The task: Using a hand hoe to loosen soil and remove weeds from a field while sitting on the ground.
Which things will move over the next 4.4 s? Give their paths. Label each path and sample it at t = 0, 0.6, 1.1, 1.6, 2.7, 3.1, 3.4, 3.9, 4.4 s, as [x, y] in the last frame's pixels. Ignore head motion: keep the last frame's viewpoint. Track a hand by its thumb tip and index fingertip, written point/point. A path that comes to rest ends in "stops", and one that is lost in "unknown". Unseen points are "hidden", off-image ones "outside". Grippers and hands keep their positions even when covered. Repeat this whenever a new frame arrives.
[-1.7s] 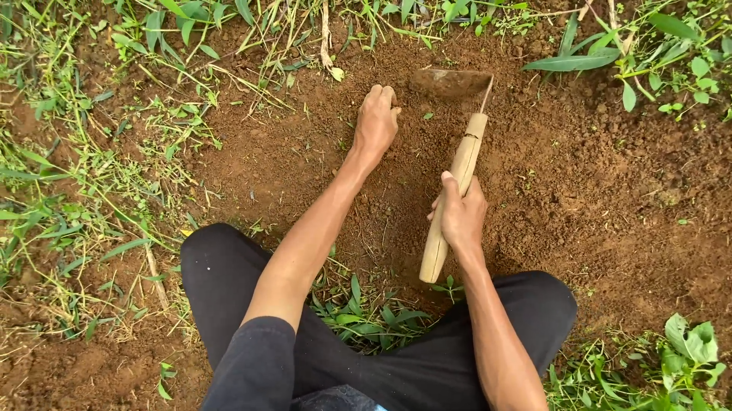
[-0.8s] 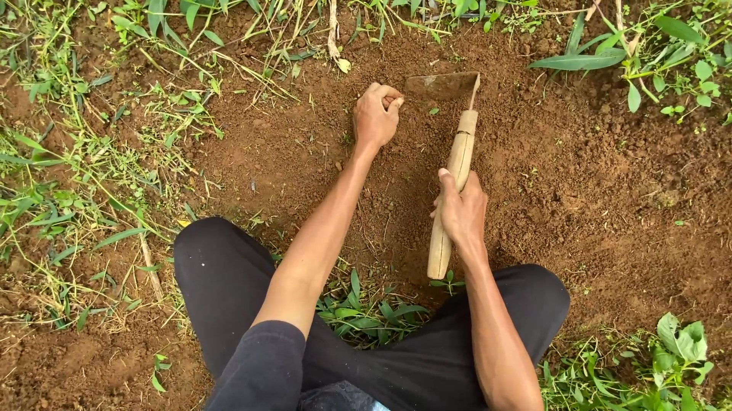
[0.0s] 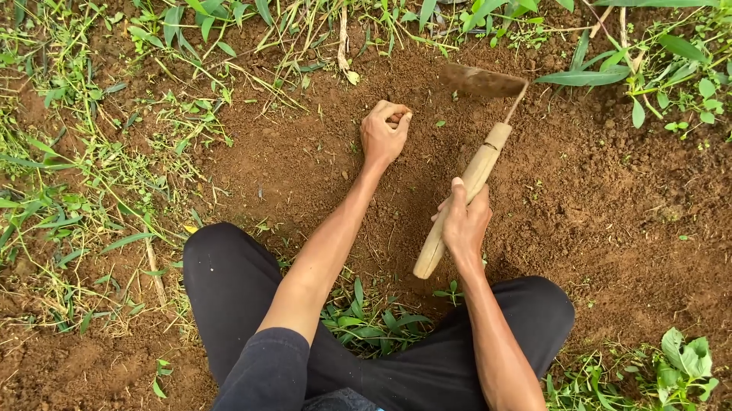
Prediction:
hand hoe with wooden handle: [483, 163] [465, 160] [462, 162] [425, 169] [487, 176] [476, 170] [478, 169] [465, 168] [435, 168]
left hand: [405, 116]/[408, 112] [392, 117]/[397, 113] [375, 143]/[374, 137] [366, 132]/[366, 130] [397, 274]/[397, 262] [430, 170]/[440, 144] [396, 225]/[400, 224] [362, 215]/[363, 222] [339, 111]/[311, 68]
right hand: [460, 181]/[459, 184] [442, 180]/[439, 184] [437, 181]/[438, 181] [413, 191]/[416, 195] [473, 187]/[465, 192] [463, 184]/[452, 187] [462, 184]/[454, 189] [451, 182]/[445, 187] [421, 191]/[418, 192]

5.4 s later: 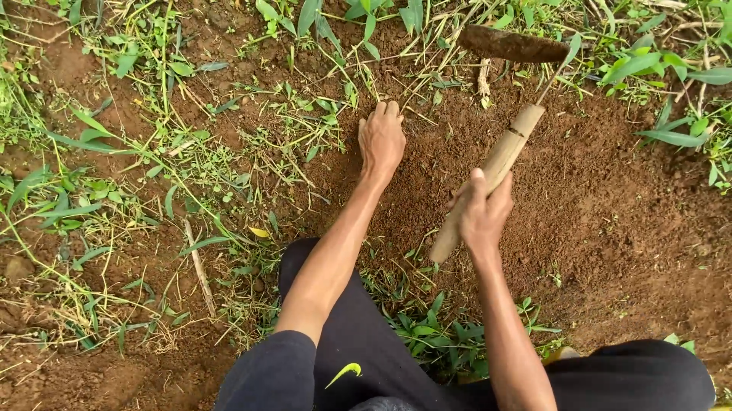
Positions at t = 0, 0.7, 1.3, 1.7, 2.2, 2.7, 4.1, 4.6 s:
hand hoe with wooden handle: [504, 152] [476, 149] [484, 144] [492, 148] [494, 170] [468, 169] [464, 181] [461, 173]
long-leaved weed sprig: hidden hidden hidden hidden hidden [463, 84] [428, 216] [428, 216]
left hand: [394, 117]/[397, 115] [394, 119]/[399, 120] [395, 115]/[400, 116] [394, 126]/[399, 128] [400, 126]/[388, 109] [347, 129]/[355, 135] [361, 113]/[387, 81] [366, 93]/[370, 106]
right hand: [477, 168]/[478, 162] [457, 166]/[456, 167] [459, 165]/[462, 164] [466, 162]/[468, 161] [478, 187]/[472, 186] [456, 186]/[452, 188] [444, 202]/[443, 199] [446, 196]/[443, 196]

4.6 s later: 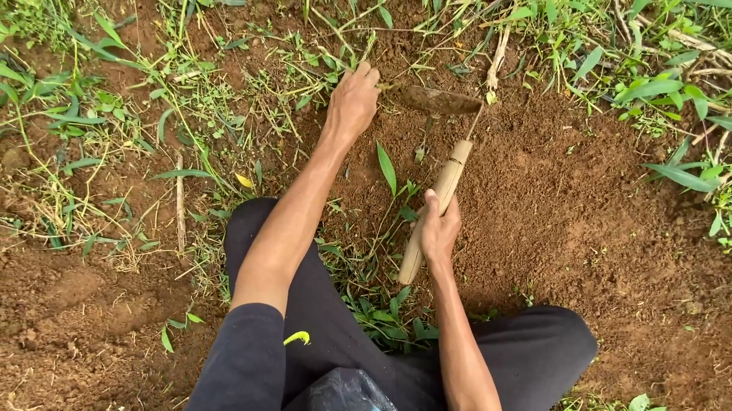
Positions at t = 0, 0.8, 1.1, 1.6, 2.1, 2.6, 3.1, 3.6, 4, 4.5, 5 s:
hand hoe with wooden handle: [451, 175] [435, 175] [444, 161] [424, 174] [434, 168] [422, 132] [428, 124] [440, 121] [419, 133] [431, 138] [456, 138]
left hand: [370, 78]/[372, 92] [376, 108]/[377, 116] [373, 94]/[376, 105] [364, 71]/[366, 78] [365, 86]/[342, 71] [358, 83]/[362, 95] [357, 83]/[362, 91] [359, 87]/[364, 96] [356, 86]/[354, 83] [371, 65]/[363, 62] [368, 80]/[368, 82]
right hand: [431, 195]/[429, 195] [422, 190]/[422, 193] [419, 179]/[419, 181] [409, 191]/[409, 196] [413, 189]/[416, 188] [405, 145]/[408, 150] [412, 140]/[413, 142] [421, 137]/[422, 139] [398, 152]/[402, 156] [411, 156]/[412, 157] [432, 141]/[435, 142]

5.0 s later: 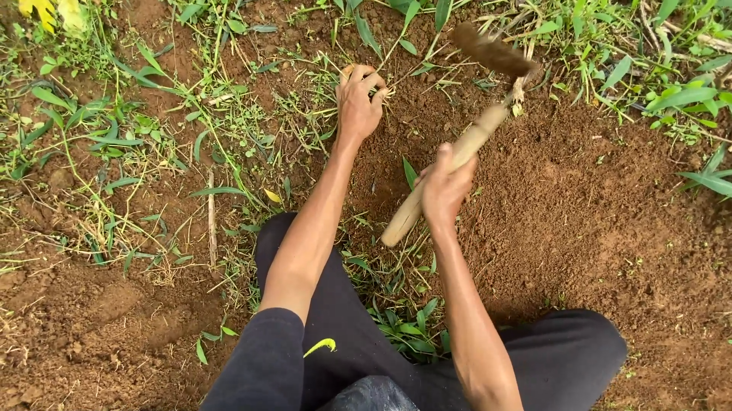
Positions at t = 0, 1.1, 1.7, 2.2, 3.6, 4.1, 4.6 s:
hand hoe with wooden handle: [470, 140] [451, 159] [423, 154] [454, 150] [432, 150] [417, 166] [437, 163]
left hand: [382, 90]/[382, 92] [351, 77]/[349, 73] [340, 99]/[322, 70] [370, 113]/[374, 106] [368, 141]/[371, 144] [360, 133]/[359, 140] [355, 136]/[357, 145]
right hand: [446, 145]/[450, 145] [430, 168]/[432, 167] [405, 167]/[407, 168] [436, 157]/[434, 157] [414, 161]/[417, 161] [407, 180]/[405, 185] [426, 181]/[425, 181]

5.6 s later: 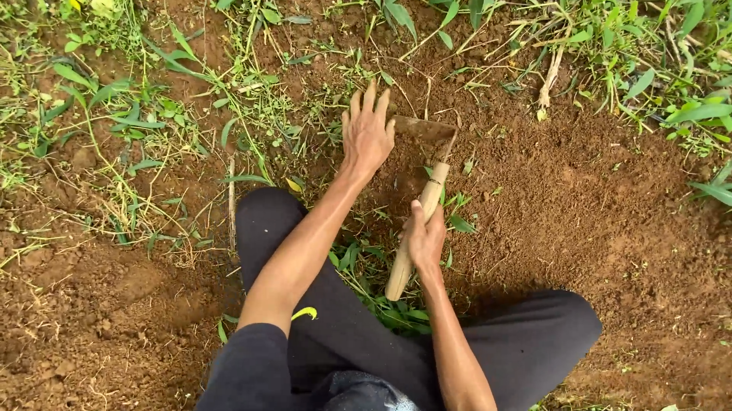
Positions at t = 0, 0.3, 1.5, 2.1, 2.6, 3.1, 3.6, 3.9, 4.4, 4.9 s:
hand hoe with wooden handle: [431, 193] [458, 171] [460, 144] [454, 143] [440, 138] [462, 149] [436, 156] [445, 152] [434, 149] [426, 158]
left hand: [387, 122]/[386, 92] [379, 105]/[381, 94] [371, 119]/[370, 117] [372, 124]/[371, 122] [372, 124]/[373, 122] [378, 125]/[377, 126] [377, 126]/[379, 127] [373, 128]/[374, 130] [372, 131]/[375, 138] [372, 139]/[373, 144]
right hand: [419, 202]/[421, 203] [444, 183]/[445, 184] [444, 151]/[439, 149] [440, 141]/[432, 145] [429, 138]/[423, 141] [455, 144]/[444, 144] [425, 155]/[417, 158] [435, 154]/[427, 156] [427, 149]/[421, 154] [418, 157]/[412, 167]

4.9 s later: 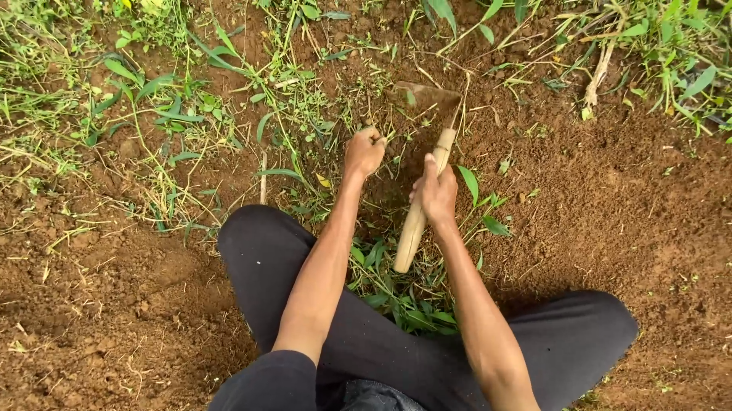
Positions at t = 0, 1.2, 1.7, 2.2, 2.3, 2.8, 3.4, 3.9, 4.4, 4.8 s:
hand hoe with wooden handle: [438, 160] [441, 143] [467, 145] [430, 184] [433, 181] [451, 175] [462, 174] [459, 155] [443, 164] [420, 175]
left hand: [384, 142]/[386, 146] [388, 132]/[364, 132] [385, 139]/[364, 131] [407, 149]/[407, 117] [412, 150]/[409, 126] [391, 134]/[392, 126] [381, 136]/[385, 132] [379, 139]/[382, 132] [371, 139]/[374, 134] [357, 137]/[358, 137]
right hand: [429, 159]/[424, 168] [433, 141]/[425, 148] [459, 143]/[449, 147] [420, 184]/[418, 188] [424, 183]/[421, 190] [443, 178]/[436, 183] [453, 174]/[447, 175] [448, 158]/[444, 159] [435, 165]/[430, 169] [412, 178]/[408, 183]

